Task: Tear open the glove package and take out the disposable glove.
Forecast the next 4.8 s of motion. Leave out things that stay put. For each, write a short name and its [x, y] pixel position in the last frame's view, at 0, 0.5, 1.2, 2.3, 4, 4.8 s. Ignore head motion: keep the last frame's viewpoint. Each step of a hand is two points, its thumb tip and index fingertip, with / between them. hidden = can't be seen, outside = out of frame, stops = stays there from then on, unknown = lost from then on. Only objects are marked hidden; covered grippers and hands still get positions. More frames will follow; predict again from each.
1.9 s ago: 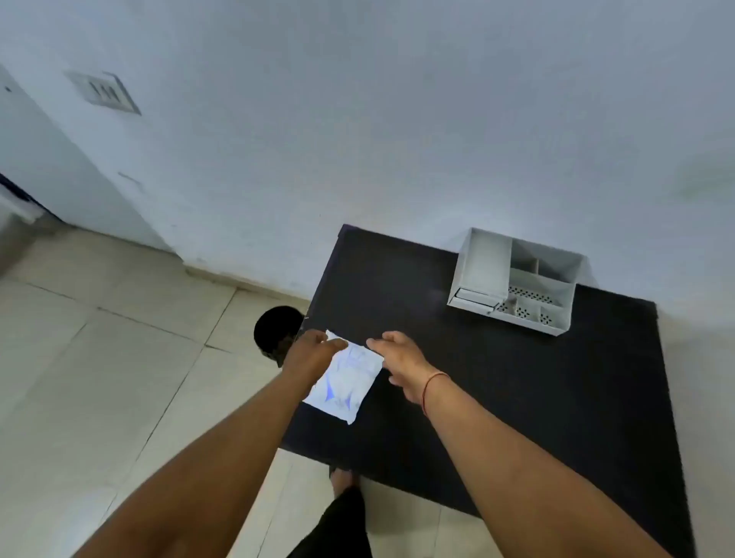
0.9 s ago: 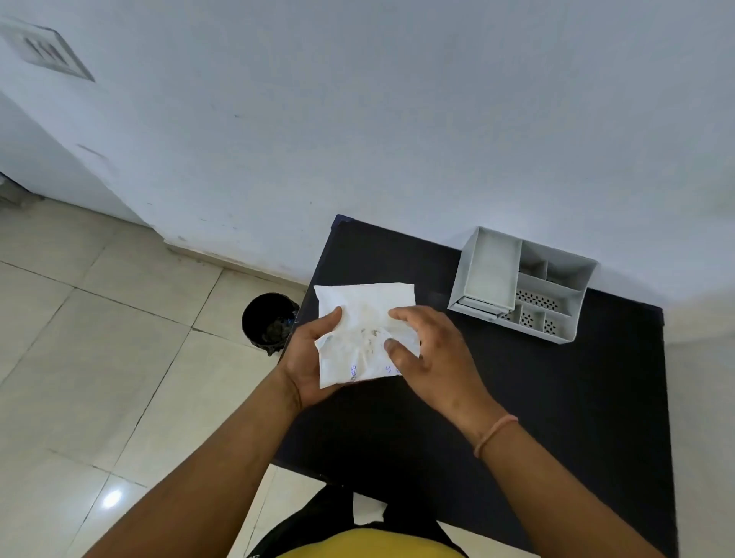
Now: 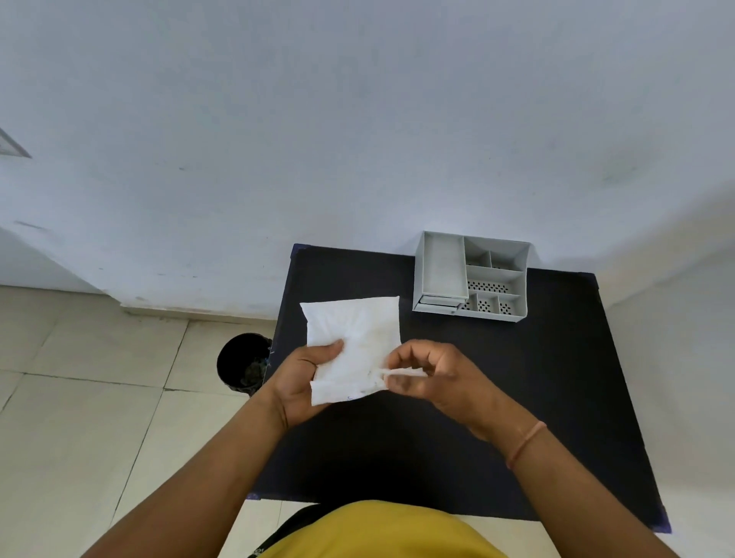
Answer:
white glove package with blue print: [354, 347] [406, 362] [410, 389] [412, 380] [375, 414] [361, 412]
left hand: [348, 347]/[362, 342] [356, 325]/[371, 355] [399, 366]/[407, 368] [402, 382]/[413, 364] [336, 371]/[339, 383] [380, 347]/[393, 368]
right hand: [389, 381]/[386, 365] [417, 351]/[416, 349] [418, 375]/[417, 366] [405, 401]/[395, 403] [420, 420]/[405, 404] [439, 393]/[429, 367]

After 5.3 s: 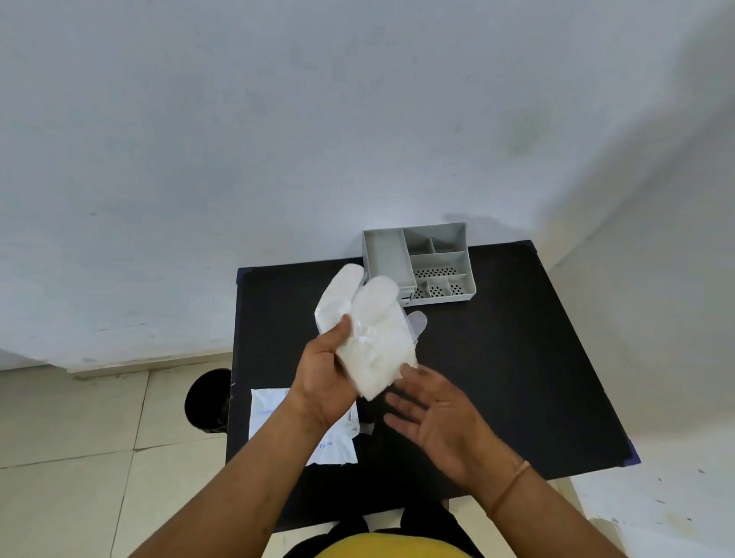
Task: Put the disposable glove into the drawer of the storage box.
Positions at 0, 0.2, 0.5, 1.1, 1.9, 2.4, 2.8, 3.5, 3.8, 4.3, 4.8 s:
folded white disposable glove: [370, 334] [392, 322] [409, 324] [462, 335] [491, 358] [489, 351] [455, 347] [416, 350] [419, 345] [452, 340] [472, 338]
left hand: [355, 321]/[374, 315] [380, 323]/[383, 303] [398, 321]/[395, 306] [411, 298]/[445, 302] [472, 366]/[475, 350] [482, 335]/[477, 336] [436, 324]/[440, 332] [396, 345]/[404, 342] [398, 303]/[412, 334] [392, 300]/[398, 302] [398, 297]/[401, 299]
right hand: [400, 371]/[400, 364] [405, 357]/[403, 341] [448, 346]/[441, 314] [481, 337]/[468, 324] [504, 351]/[480, 334] [493, 352]/[468, 331] [470, 345]/[446, 323] [434, 345]/[418, 320] [434, 355]/[422, 333] [472, 355]/[469, 336] [488, 352]/[490, 332]

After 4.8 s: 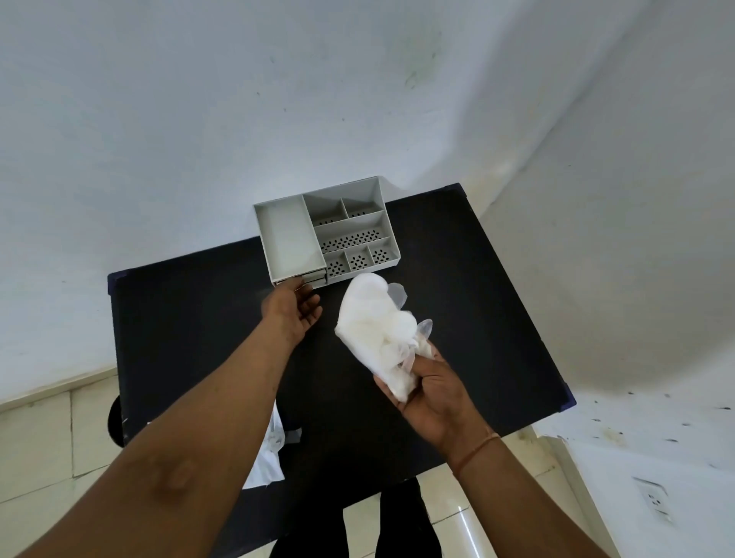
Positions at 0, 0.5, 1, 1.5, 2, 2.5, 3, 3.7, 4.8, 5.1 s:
folded white disposable glove: [381, 333] [393, 330] [392, 333] [375, 319] [339, 324] [312, 324] [313, 337] [311, 307] [304, 294] [304, 288]
small gray storage box drawer: [305, 281] [302, 284] [304, 285] [304, 298] [285, 280] stops
left hand: [306, 282]/[311, 284] [298, 291]/[306, 300] [299, 291]/[307, 295] [310, 320]/[318, 324] [289, 288]/[321, 296] [288, 294]/[296, 296] [310, 309]/[305, 264] [297, 314]/[293, 317] [299, 318]/[297, 306] [299, 312]/[295, 308]
right hand: [402, 345]/[399, 324] [412, 344]/[408, 321] [411, 349]/[406, 327] [390, 333]/[386, 309] [357, 335]/[347, 311] [329, 337]/[320, 310] [315, 321]/[315, 313] [326, 306]/[326, 299] [322, 307]/[314, 290] [319, 309]/[314, 300]

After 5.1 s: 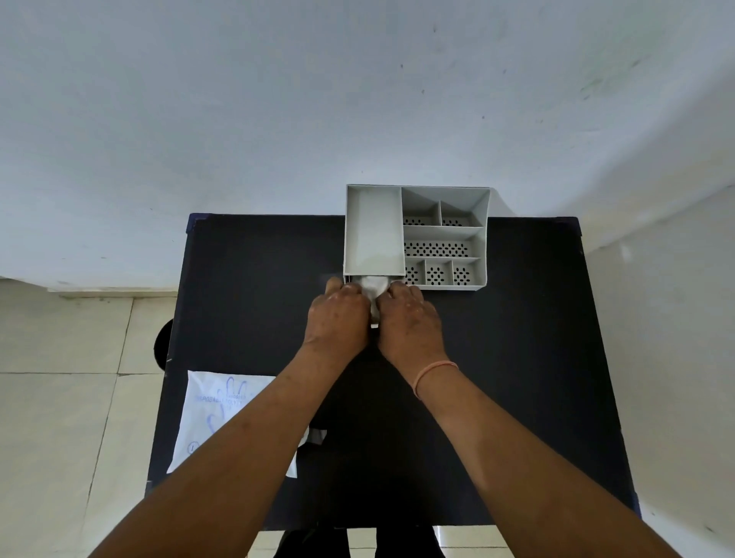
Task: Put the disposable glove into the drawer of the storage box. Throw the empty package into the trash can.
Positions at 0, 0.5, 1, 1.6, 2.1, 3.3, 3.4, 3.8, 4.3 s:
white glove package with blue print: [227, 412] [227, 412] [227, 412] [227, 412] [227, 412] [241, 430] [231, 429] [221, 439] [196, 430]
small gray storage box drawer: [374, 301] [374, 301] [373, 301] [371, 300] [377, 293] [372, 284] stops
left hand: [362, 316]/[358, 308] [372, 343]/[372, 288] [354, 329]/[369, 298] [349, 325]/[359, 301] [356, 311]/[355, 287] [229, 394]/[205, 384] [227, 413]/[199, 401] [233, 431]/[204, 407] [229, 415]/[225, 391]
right hand: [383, 320]/[380, 306] [383, 340]/[389, 287] [388, 325]/[386, 293] [391, 321]/[384, 298] [399, 309]/[398, 299] [283, 402]/[291, 372] [275, 405]/[279, 371] [253, 401]/[257, 392] [231, 369]/[231, 359]

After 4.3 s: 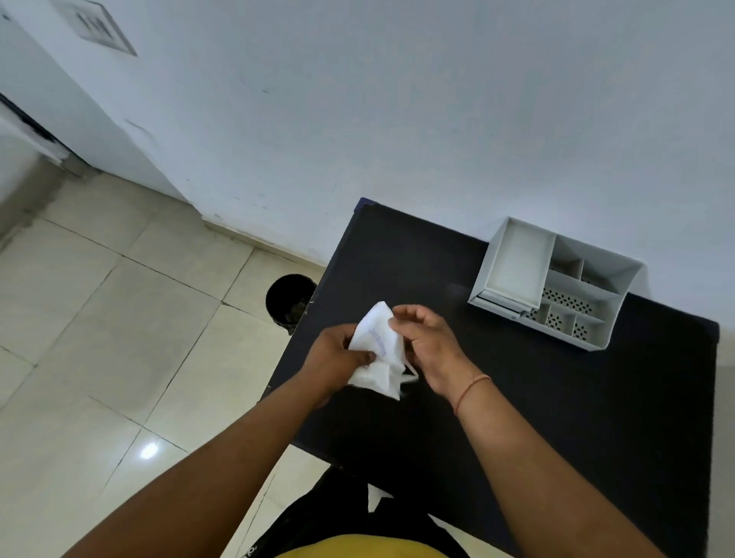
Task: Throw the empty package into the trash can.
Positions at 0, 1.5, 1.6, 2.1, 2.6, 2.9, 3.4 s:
white glove package with blue print: [378, 351] outside outside [103, 176] [195, 162] [244, 229] [278, 278]
left hand: [374, 357]/[373, 338] [51, 269]/[57, 262] [54, 255]/[62, 248] [146, 186]/[156, 186] [224, 164]/[226, 176] [251, 210]/[249, 214] [274, 266]/[275, 266]
right hand: [392, 322]/[390, 316] [78, 281]/[71, 258] [93, 263]/[92, 239] [152, 192]/[161, 184] [232, 189]/[238, 188] [260, 252]/[261, 247] [277, 291]/[289, 294]

